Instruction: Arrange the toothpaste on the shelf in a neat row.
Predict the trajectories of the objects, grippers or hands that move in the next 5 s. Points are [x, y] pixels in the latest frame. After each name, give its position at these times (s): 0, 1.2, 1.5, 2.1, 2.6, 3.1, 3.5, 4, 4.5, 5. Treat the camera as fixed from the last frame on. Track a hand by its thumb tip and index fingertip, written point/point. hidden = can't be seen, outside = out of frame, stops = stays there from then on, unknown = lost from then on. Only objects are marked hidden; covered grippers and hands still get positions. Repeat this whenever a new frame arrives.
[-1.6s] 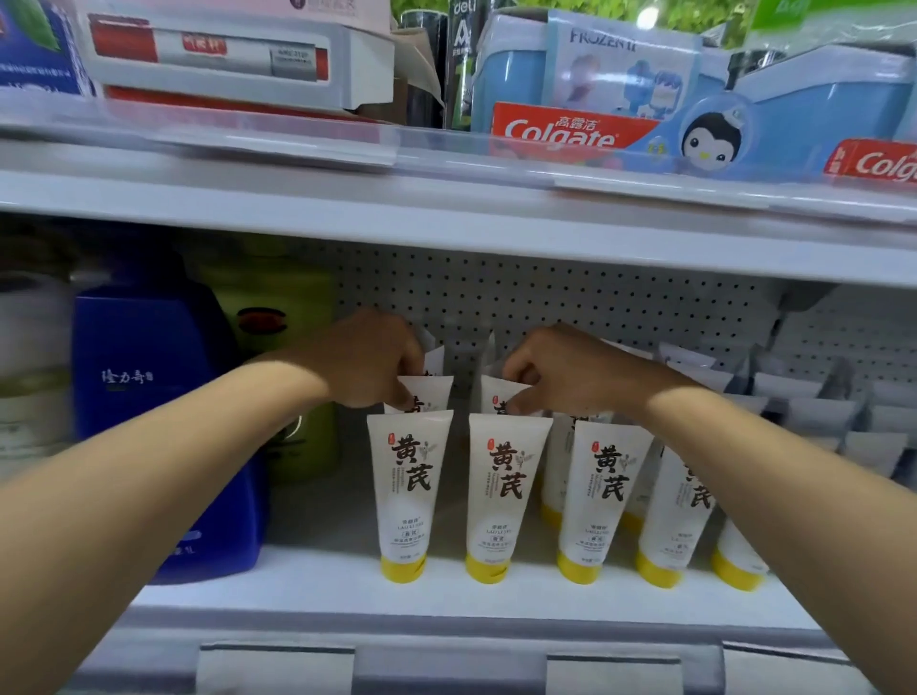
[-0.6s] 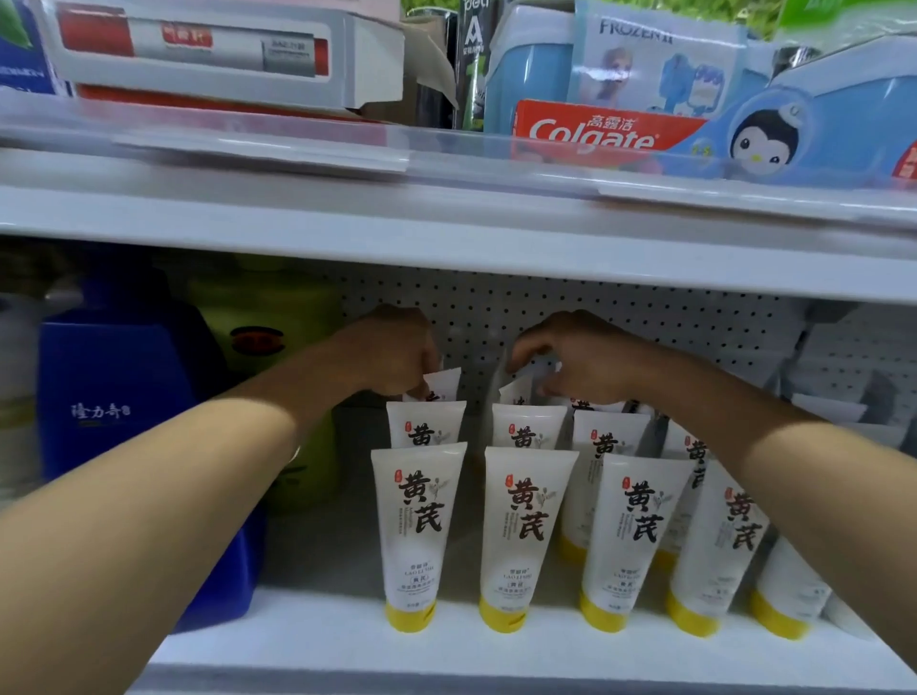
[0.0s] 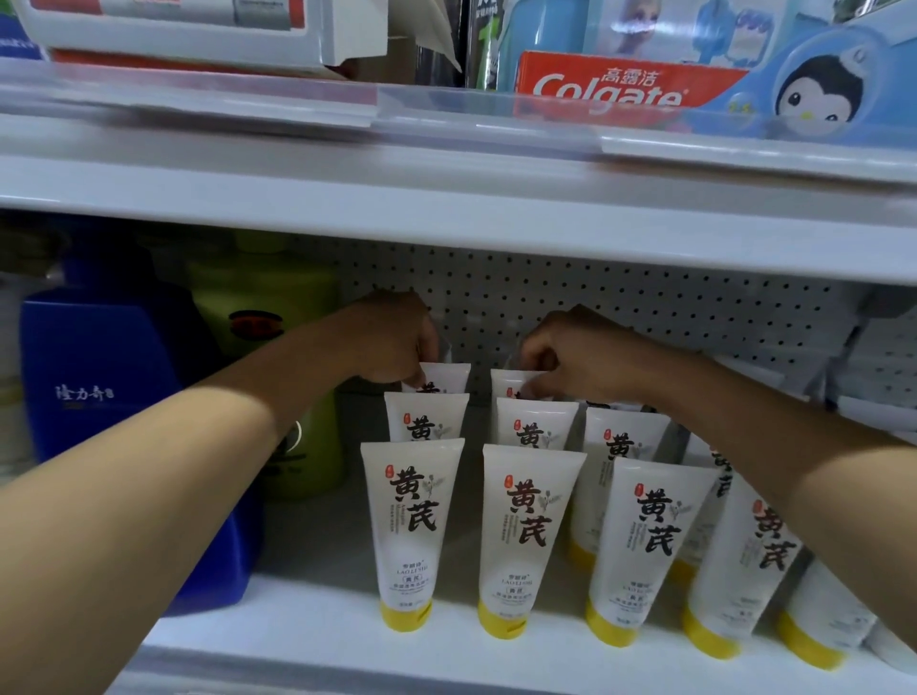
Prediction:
left hand: [428, 380]/[438, 368] [443, 340]/[454, 330] [437, 336]/[453, 320] [431, 344]/[449, 323] [427, 342]/[446, 319] [422, 339]/[446, 321] [443, 357]/[444, 345] [444, 360]/[444, 349] [440, 363]/[446, 346] [555, 332]/[568, 301]
right hand: [513, 392]/[519, 387] [543, 345]/[500, 322] [512, 357]/[504, 349] [513, 335]/[503, 332] [512, 333]/[497, 344] [521, 353]/[506, 345] [510, 365]/[504, 356] [506, 365]/[505, 360] [576, 311]/[545, 311] [712, 367]/[658, 357]

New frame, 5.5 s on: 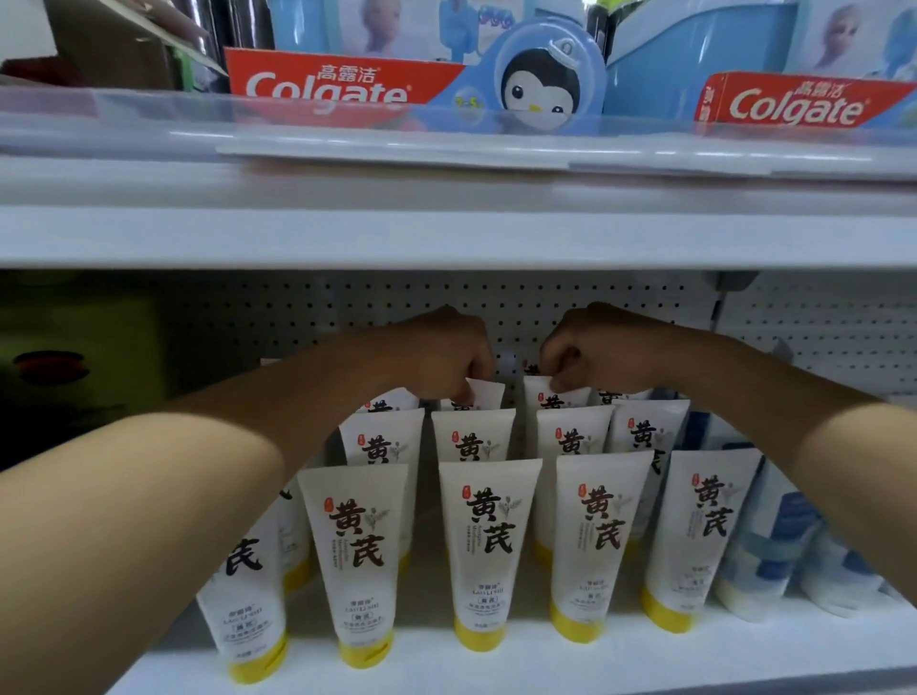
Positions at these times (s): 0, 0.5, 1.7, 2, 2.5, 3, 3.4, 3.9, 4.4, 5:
left hand: [475, 397]/[475, 395] [484, 397]/[479, 393] [478, 363]/[441, 352] [466, 367]/[449, 355] [468, 370]/[457, 358] [469, 368]/[464, 354] [501, 335]/[505, 324] [550, 340]/[556, 329] [636, 335]/[643, 327] [685, 359]/[650, 356]
right hand: [544, 387]/[546, 392] [542, 387]/[538, 388] [602, 323]/[581, 326] [540, 347]/[542, 349] [532, 365]/[521, 356] [595, 335]/[613, 335] [607, 355]/[594, 354] [642, 321]/[612, 314] [785, 318]/[736, 313] [734, 335]/[689, 318]

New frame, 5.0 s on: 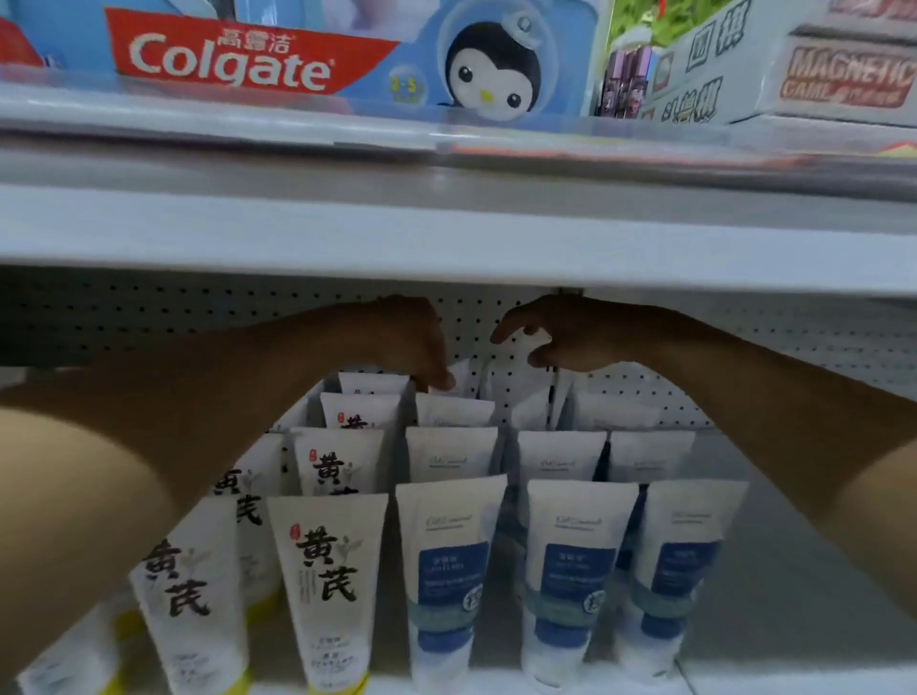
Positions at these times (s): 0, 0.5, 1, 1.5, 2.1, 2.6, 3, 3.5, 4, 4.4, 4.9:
white tube with blue label: [493, 380] [501, 377] [517, 380] [525, 381] [507, 380] [537, 386] stops
white tube with blue label: [560, 394] [560, 394] [560, 394] [560, 394] [560, 394] [560, 394] [584, 375] [580, 384] [597, 385] stops
white tube with blue label: [529, 411] [529, 411] [529, 411] [529, 411] [529, 411] [529, 411] [529, 411] [529, 410] [548, 414] [555, 414] [561, 419]
white tube with blue label: [616, 413] [616, 413] [616, 413] [616, 413] [616, 413] [616, 413] [616, 413] [616, 413] [614, 412] [624, 415] [638, 418]
left hand: [458, 381]/[433, 377] [444, 376]/[436, 361] [448, 387]/[447, 367] [458, 364]/[457, 363] [441, 345]/[448, 349] [447, 353]/[451, 351] [503, 346]/[509, 348] [552, 403]/[497, 406] [541, 416]/[534, 404] [544, 415]/[537, 404] [547, 377]/[553, 368]
right hand: [522, 357]/[483, 336] [497, 376]/[480, 372] [516, 374]/[535, 376] [518, 356]/[503, 371] [524, 377]/[514, 374] [526, 351]/[503, 348] [580, 381]/[555, 371] [583, 379]/[572, 376] [594, 411]/[613, 415] [619, 426]/[617, 429] [633, 377]/[607, 371]

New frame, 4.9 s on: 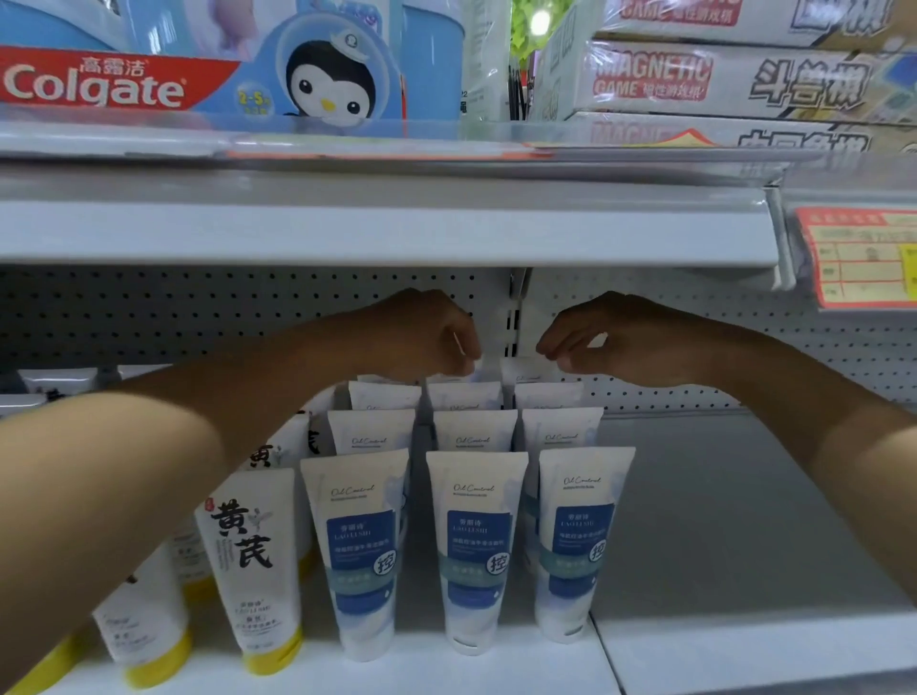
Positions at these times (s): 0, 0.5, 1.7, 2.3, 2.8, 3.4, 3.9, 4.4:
white tube with blue label: [360, 550] [360, 550] [360, 550] [360, 550] [360, 550] [366, 550] [372, 553] [386, 560]
white tube with blue label: [576, 540] [576, 540] [576, 539] [583, 547] [584, 547] [589, 555] stops
left hand: [472, 363]/[482, 355] [447, 384]/[463, 370] [489, 509]/[486, 485] [491, 513]/[489, 480] [493, 517]/[493, 479] [369, 530]/[372, 480] [370, 528]/[383, 489] [388, 531]/[384, 502]
right hand: [553, 359]/[533, 356] [548, 362]/[527, 365] [582, 498]/[566, 475] [593, 503]/[579, 483] [595, 501]/[569, 465] [478, 498]/[470, 454] [468, 508]/[468, 495] [464, 513]/[462, 496]

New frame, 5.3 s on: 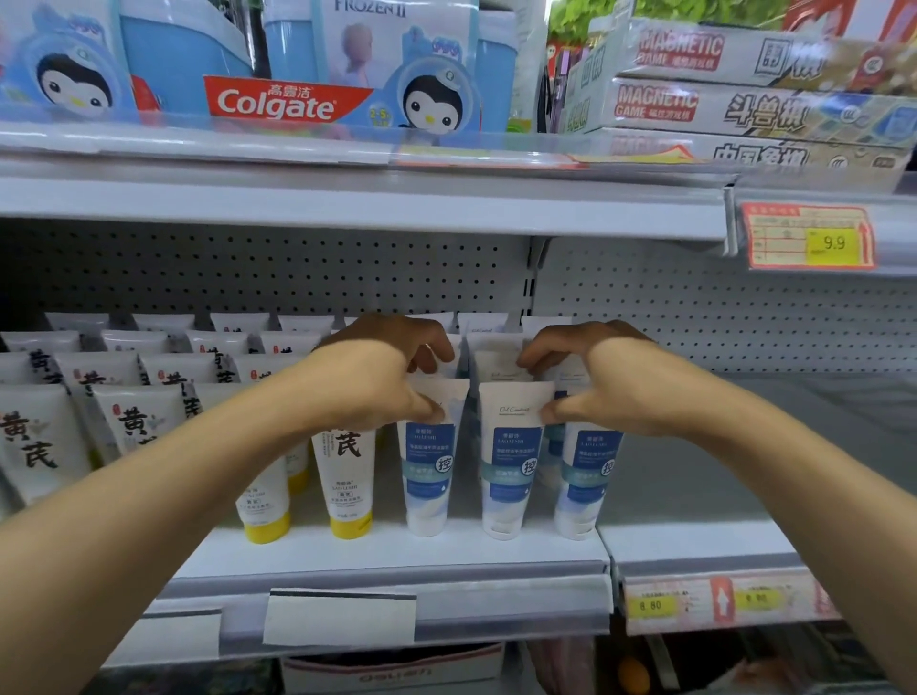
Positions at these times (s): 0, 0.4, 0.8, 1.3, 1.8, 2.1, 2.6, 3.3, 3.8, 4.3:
white tube with blue label: [572, 384] [572, 384] [572, 384] [572, 384] [572, 384] [575, 362] [574, 368] [572, 374] stops
left hand: [451, 417]/[459, 356] [434, 343]/[443, 321] [432, 374]/[431, 367] [438, 380]/[438, 375] [450, 338]/[453, 328] [464, 366]/[472, 346] [449, 425]/[451, 409] [447, 428]/[450, 411] [455, 397]/[458, 374] [421, 329]/[431, 310]
right hand: [531, 414]/[510, 363] [533, 344]/[515, 332] [500, 378]/[500, 376] [495, 380]/[491, 379] [556, 318]/[534, 317] [568, 380]/[571, 381] [568, 380]/[569, 381] [504, 425]/[512, 406] [503, 398]/[500, 371] [523, 322]/[502, 310]

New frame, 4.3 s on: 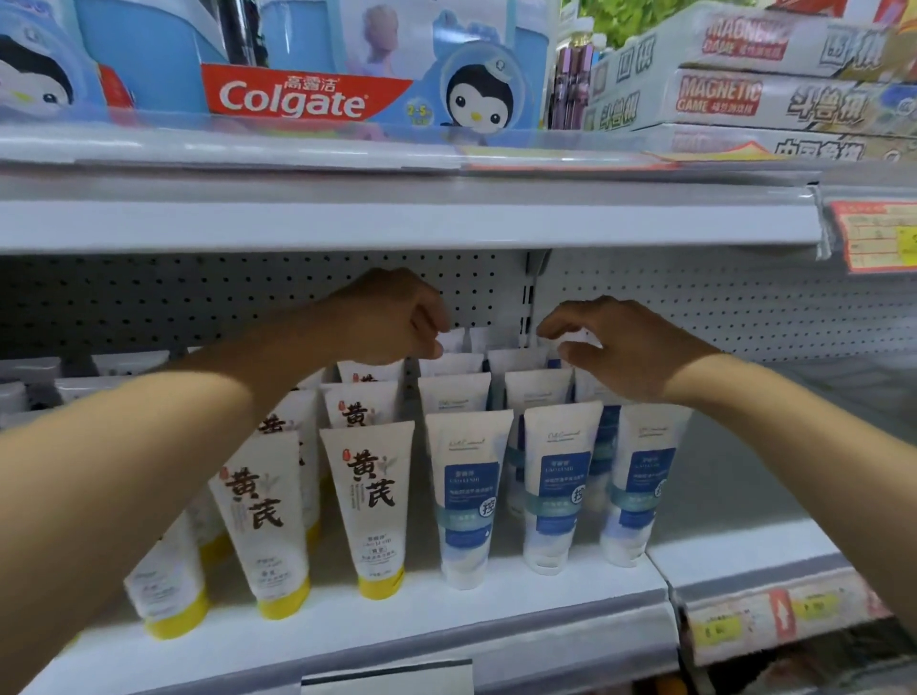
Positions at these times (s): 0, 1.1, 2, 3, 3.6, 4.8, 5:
white tube with blue label: [494, 338] hidden hidden hidden [505, 338] [515, 342] [515, 340]
left hand: [442, 351]/[447, 329] [459, 382]/[453, 374] [528, 362]/[521, 347] [531, 336]/[532, 331] [509, 347]/[501, 332] [512, 349]/[499, 351] [512, 351]/[499, 348]
right hand: [557, 337]/[529, 324] [505, 375]/[500, 373] [581, 367]/[582, 378] [589, 330]/[570, 327] [562, 342]/[548, 337] [562, 343]/[565, 344] [558, 340]/[548, 337]

